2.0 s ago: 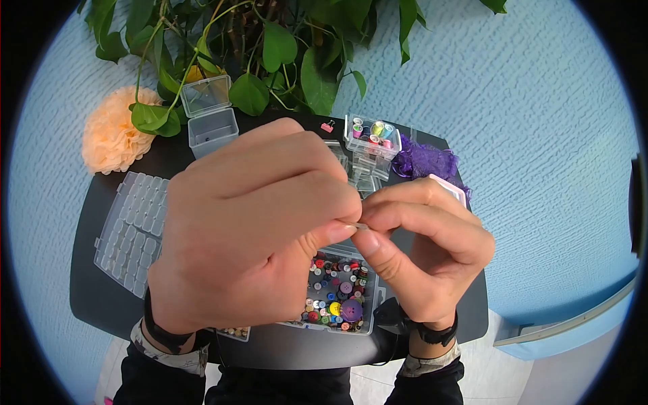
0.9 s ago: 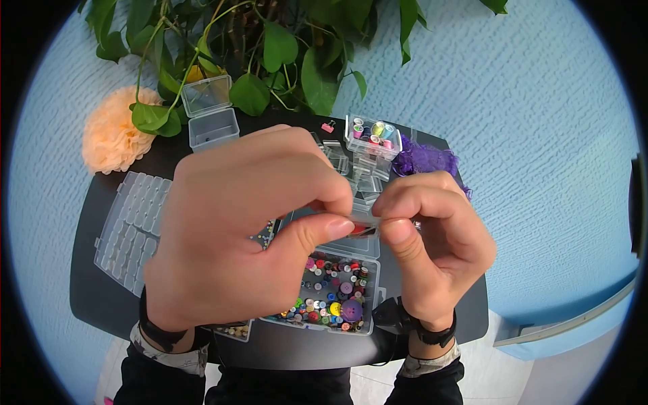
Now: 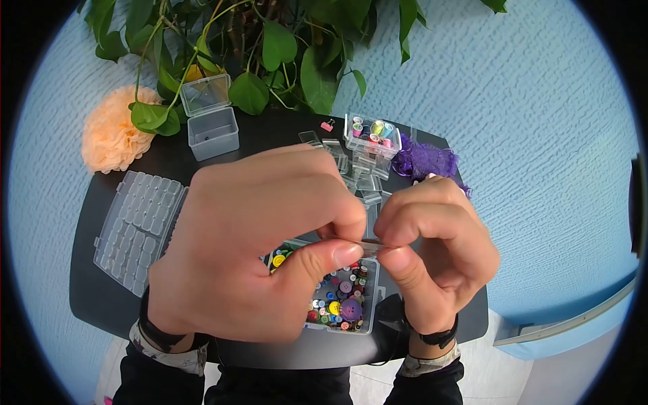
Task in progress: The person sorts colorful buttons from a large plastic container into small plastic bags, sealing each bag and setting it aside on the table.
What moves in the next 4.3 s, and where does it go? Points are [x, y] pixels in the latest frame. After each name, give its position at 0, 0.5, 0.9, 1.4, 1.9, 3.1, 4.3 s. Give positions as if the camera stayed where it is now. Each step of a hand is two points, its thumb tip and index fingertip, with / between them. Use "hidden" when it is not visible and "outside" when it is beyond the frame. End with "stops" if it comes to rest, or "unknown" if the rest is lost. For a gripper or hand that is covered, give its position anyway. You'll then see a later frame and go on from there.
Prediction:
small clear zip bag of buttons: [371, 247] [369, 251] [370, 224] [387, 295] [454, 264] hidden hidden
left hand: [349, 255]/[336, 235] [351, 252]/[352, 236] [352, 224]/[350, 210] [323, 280]/[328, 261] [291, 278]/[298, 257] [270, 246]/[274, 226] [284, 228]/[291, 208]
right hand: [368, 256]/[390, 234] [360, 249]/[375, 235] [370, 223]/[385, 213] [407, 278]/[404, 274] [468, 254]/[463, 251] [374, 195]/[380, 170] [372, 194]/[378, 190]

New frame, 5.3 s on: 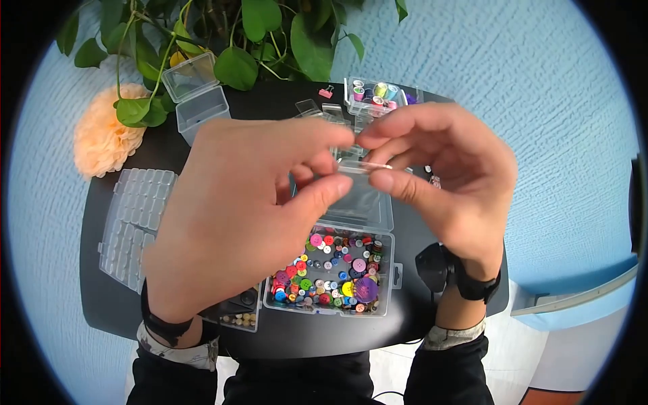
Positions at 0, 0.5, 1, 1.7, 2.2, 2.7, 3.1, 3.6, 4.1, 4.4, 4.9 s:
small clear zip bag: [362, 166] [371, 165] [360, 141] [349, 120] [349, 109] [351, 116] [353, 124] [355, 160] [338, 178] stops
left hand: [333, 186]/[339, 152] [337, 180]/[343, 166] [328, 129]/[332, 118] [306, 144]/[313, 133] [317, 159]/[329, 138] [324, 163]/[336, 145] [308, 141]/[317, 123] [326, 178]/[327, 151] [328, 177]/[315, 159] [337, 176]/[317, 155] [332, 179]/[309, 141]
right hand: [376, 174]/[383, 124] [367, 181]/[363, 157] [325, 198]/[353, 101] [376, 152]/[396, 94] [359, 160]/[363, 138] [359, 165]/[359, 152] [363, 167]/[367, 137] [349, 189]/[351, 115] [332, 205]/[334, 137] [320, 207]/[327, 132] [327, 209]/[325, 141]

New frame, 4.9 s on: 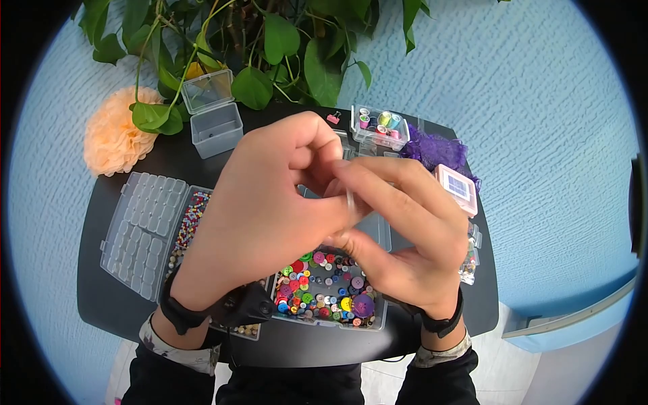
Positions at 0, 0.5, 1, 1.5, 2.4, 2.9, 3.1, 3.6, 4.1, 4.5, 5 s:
small clear zip bag: [353, 202] [378, 190] [398, 179] [421, 194] [402, 184] [399, 189] [388, 195] [371, 204] [367, 213] [362, 213] [371, 218]
pinch of red and blue buttons: hidden hidden hidden hidden hidden hidden [338, 262] [353, 203] [348, 219] [364, 211] [371, 219]
left hand: [345, 203]/[329, 170] [346, 215]/[335, 173] [322, 266]/[330, 231] [311, 308]/[332, 283] [320, 312]/[351, 296] [323, 301]/[323, 295] [331, 272]/[330, 262] [344, 214]/[338, 199] [334, 226]/[332, 208] [376, 196]/[369, 173] [369, 210]/[369, 187]
right hand: [339, 228]/[345, 173] [355, 221]/[346, 182] [379, 202]/[390, 156] [401, 220]/[412, 177] [389, 201]/[401, 160] [387, 208]/[395, 164] [377, 223]/[379, 175] [350, 239]/[353, 187] [342, 251]/[345, 197] [336, 251]/[341, 196] [341, 250]/[337, 200]

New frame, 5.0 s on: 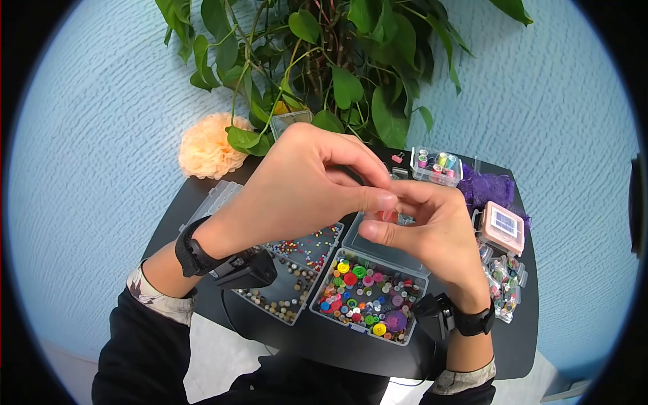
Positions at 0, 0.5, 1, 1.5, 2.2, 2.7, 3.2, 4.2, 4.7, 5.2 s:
small clear zip bag: [386, 214] [399, 207] [396, 218] [388, 222] [382, 222] [384, 217] [393, 197] [392, 191] [396, 188] [381, 181]
pinch of red and blue buttons: [386, 215] [411, 211] [408, 215] [399, 223] [393, 225] [391, 221] [403, 209] hidden hidden hidden
pinch of mixed colorful buttons: hidden hidden hidden [358, 223] [371, 219] [378, 214] [401, 199] [395, 198] [398, 197] hidden
left hand: [380, 204]/[381, 189] [342, 305]/[365, 293] [347, 310]/[354, 309] [343, 236]/[357, 226] [356, 221]/[365, 206] [362, 208]/[367, 199] [344, 201]/[382, 197] [342, 188]/[370, 192] [369, 206]/[384, 191] [357, 191]/[360, 180]
right hand: [360, 230]/[365, 201] [376, 228]/[383, 190] [377, 253]/[379, 202] [369, 248]/[374, 213] [358, 243]/[362, 214] [352, 235]/[357, 199] [360, 211]/[376, 175] [361, 203]/[387, 167] [370, 203]/[401, 165] [377, 200]/[387, 174]

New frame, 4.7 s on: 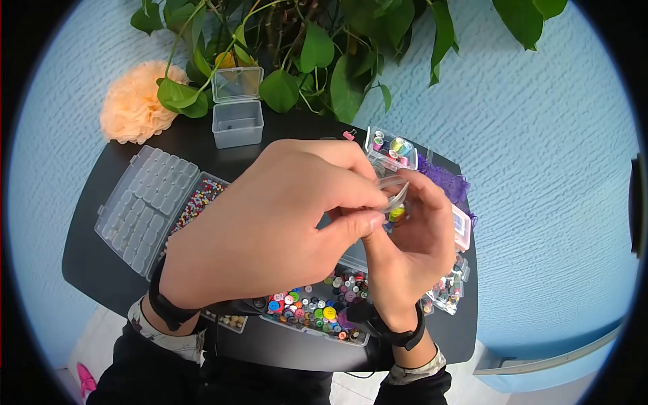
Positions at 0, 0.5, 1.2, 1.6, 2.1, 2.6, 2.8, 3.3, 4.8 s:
small clear zip bag: [394, 200] [383, 192] [393, 208] [384, 205] [365, 217] [372, 236] [370, 248] [382, 285] hidden
pinch of mixed colorful buttons: [396, 213] hidden hidden hidden hidden [371, 243] [366, 254] hidden hidden
left hand: [359, 220]/[381, 203] [350, 203]/[360, 190] [375, 211]/[375, 185] [380, 214]/[391, 158] [363, 220]/[367, 197] [361, 226]/[383, 179] [360, 237]/[385, 208] [368, 275]/[393, 260] [297, 187]/[309, 172]
right hand: [353, 211]/[401, 170] [369, 213]/[385, 181] [388, 221]/[391, 200] [387, 221]/[390, 206] [372, 226]/[380, 215] [381, 228]/[385, 226] [375, 247]/[380, 242] [384, 279]/[388, 278] [381, 202]/[386, 184]

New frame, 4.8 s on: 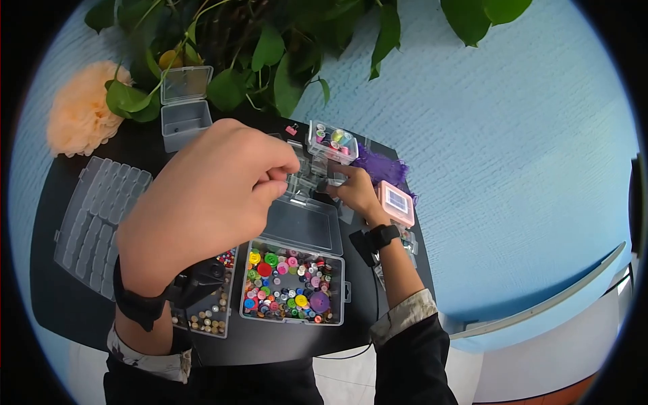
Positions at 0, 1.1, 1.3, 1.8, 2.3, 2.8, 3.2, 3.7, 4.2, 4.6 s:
small empty clear zip bag: [333, 180] [352, 157] [353, 152] [348, 156] [341, 156] [346, 164] [341, 158] [343, 155] [332, 161] [339, 165]
left hand: [270, 184]/[279, 169] [336, 174]/[336, 154] [332, 158]/[332, 136] [316, 155]/[323, 140] [318, 174]/[329, 161] [323, 174]/[336, 162] [316, 165]/[328, 151] [320, 173]/[331, 164] [316, 170]/[329, 156] [316, 167]/[322, 153]
right hand: [328, 190]/[331, 174] [382, 152]/[363, 148] [377, 154]/[360, 149] [334, 174]/[347, 160] [330, 178]/[333, 169] [337, 179]/[340, 176] [327, 176]/[332, 170] [324, 180]/[326, 174] [334, 182]/[336, 179] [329, 193]/[358, 139]

